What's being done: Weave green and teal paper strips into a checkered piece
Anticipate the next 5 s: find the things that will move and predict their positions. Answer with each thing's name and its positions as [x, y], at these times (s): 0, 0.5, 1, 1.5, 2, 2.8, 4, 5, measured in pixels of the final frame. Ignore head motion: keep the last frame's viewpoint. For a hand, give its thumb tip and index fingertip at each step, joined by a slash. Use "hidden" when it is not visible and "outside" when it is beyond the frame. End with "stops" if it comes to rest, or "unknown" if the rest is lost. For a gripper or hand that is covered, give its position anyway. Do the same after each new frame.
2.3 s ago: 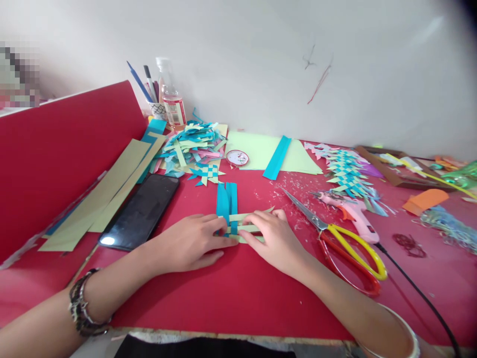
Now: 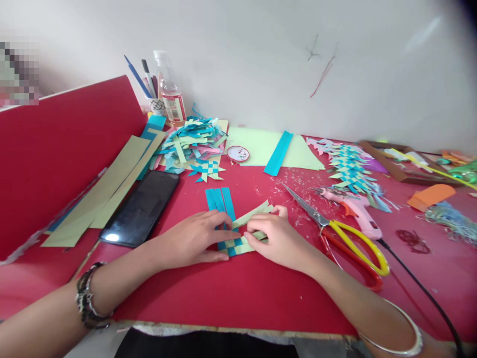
left hand: [228, 257]/[240, 241] [227, 258]/[240, 248] [228, 259]/[238, 253] stops
right hand: [248, 231]/[255, 241] [248, 232]/[256, 239] [256, 225]/[262, 232] [241, 256]/[234, 230] [245, 232]/[241, 220] [245, 234]/[238, 224] [243, 223]/[245, 233] [243, 245]/[243, 231]

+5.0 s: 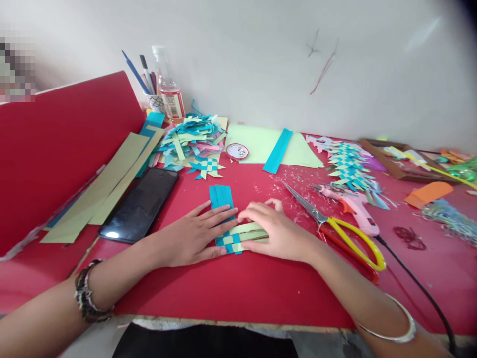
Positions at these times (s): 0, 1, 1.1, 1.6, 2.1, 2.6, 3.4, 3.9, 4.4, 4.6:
right hand: [242, 242]/[242, 228] [237, 252]/[235, 239] [237, 252]/[235, 240] [237, 254]/[233, 235] [237, 254]/[230, 226] [237, 254]/[227, 224] [237, 253]/[227, 223] [236, 252]/[232, 230] stops

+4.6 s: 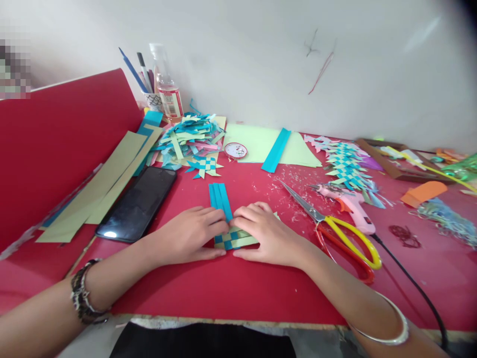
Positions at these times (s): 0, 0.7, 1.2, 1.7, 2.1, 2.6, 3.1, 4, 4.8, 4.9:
left hand: [226, 251]/[225, 237] [225, 249]/[228, 241] [225, 249]/[231, 241] [225, 248]/[231, 241] [224, 249]/[228, 236] [223, 245]/[222, 236] [225, 248]/[226, 236] [222, 242]/[225, 235] stops
right hand: [234, 251]/[231, 230] [235, 248]/[229, 227] [235, 248]/[229, 226] [235, 249]/[230, 227] [234, 248]/[230, 227] [229, 247]/[232, 228] [245, 231]/[237, 220] [244, 229]/[236, 222] [242, 229]/[240, 221] [242, 230]/[240, 221]

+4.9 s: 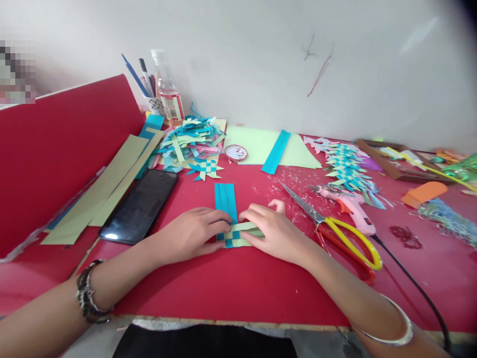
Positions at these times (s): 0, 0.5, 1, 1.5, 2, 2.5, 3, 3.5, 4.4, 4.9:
green and teal paper strip weave: [234, 229] [233, 226] [238, 229] [240, 225] [243, 224] [242, 224] [237, 227] [236, 229] [239, 231] [252, 229]
pink hot glue gun: [350, 203] [350, 203] [350, 203] [343, 198] [347, 200] [349, 201] [370, 186] [354, 197] [458, 181] [424, 182]
checkered paper garland with blue tassel: [347, 170] [347, 170] [347, 170] [347, 170] [347, 170] [347, 170] [342, 168] [313, 184] [363, 176] [365, 169]
left hand: [225, 244]/[228, 237] [223, 240]/[224, 239] [240, 229]/[223, 235] [238, 225]/[221, 230] [243, 228]/[231, 223] [231, 218]/[230, 220] [226, 208]/[218, 223] [225, 211]/[217, 229] [237, 220]/[238, 214] [325, 189]/[335, 172]
right hand: [243, 231]/[241, 223] [252, 228]/[253, 225] [245, 223]/[237, 219] [342, 206]/[344, 201] [336, 208]/[350, 200] [335, 207]/[343, 201] [351, 195]/[374, 193] [329, 217]/[356, 203] [409, 198]/[431, 195] [398, 194]/[394, 193]

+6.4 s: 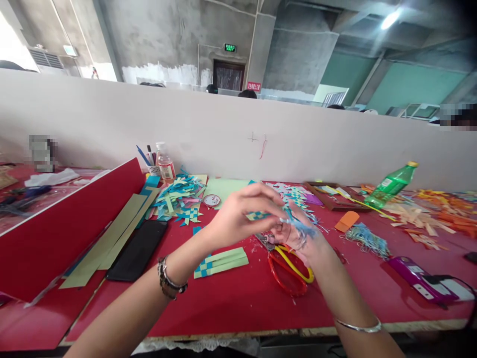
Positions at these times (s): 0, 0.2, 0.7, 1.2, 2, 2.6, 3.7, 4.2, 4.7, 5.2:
pink hot glue gun: [282, 242] [282, 242] [282, 242] [282, 242] [284, 239] [296, 228] [233, 236] [231, 242] [236, 243] [248, 245]
checkered paper garland with blue tassel: [274, 212] [274, 207] [282, 194] [289, 199] [295, 204] stops
left hand: [279, 219]/[287, 222] [273, 237]/[280, 240] [246, 223]/[256, 226] [191, 243]/[199, 250] [219, 265]/[221, 254] [211, 252]/[213, 253] [195, 252]/[195, 263] stops
right hand: [286, 202]/[266, 217] [274, 205]/[273, 208] [289, 190]/[290, 187] unknown

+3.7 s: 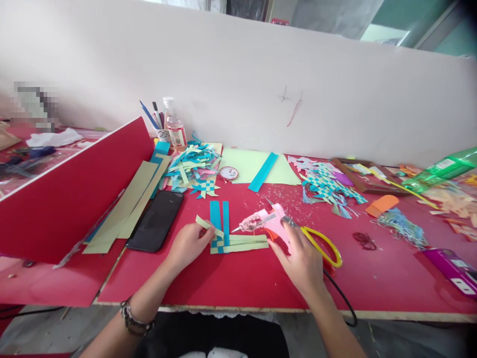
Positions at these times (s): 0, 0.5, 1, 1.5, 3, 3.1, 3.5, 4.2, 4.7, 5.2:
pink hot glue gun: [273, 222] [265, 226] [268, 227] [282, 229] [336, 212] [331, 214] stops
right hand: [272, 241]/[280, 223] [267, 244]/[271, 227] [274, 243]/[276, 229] [286, 244]/[289, 230] [328, 219]/[337, 216] [325, 216]/[334, 212] [269, 242]/[263, 224] [263, 233]/[256, 222] [268, 228]/[256, 216] [247, 217]/[225, 218]

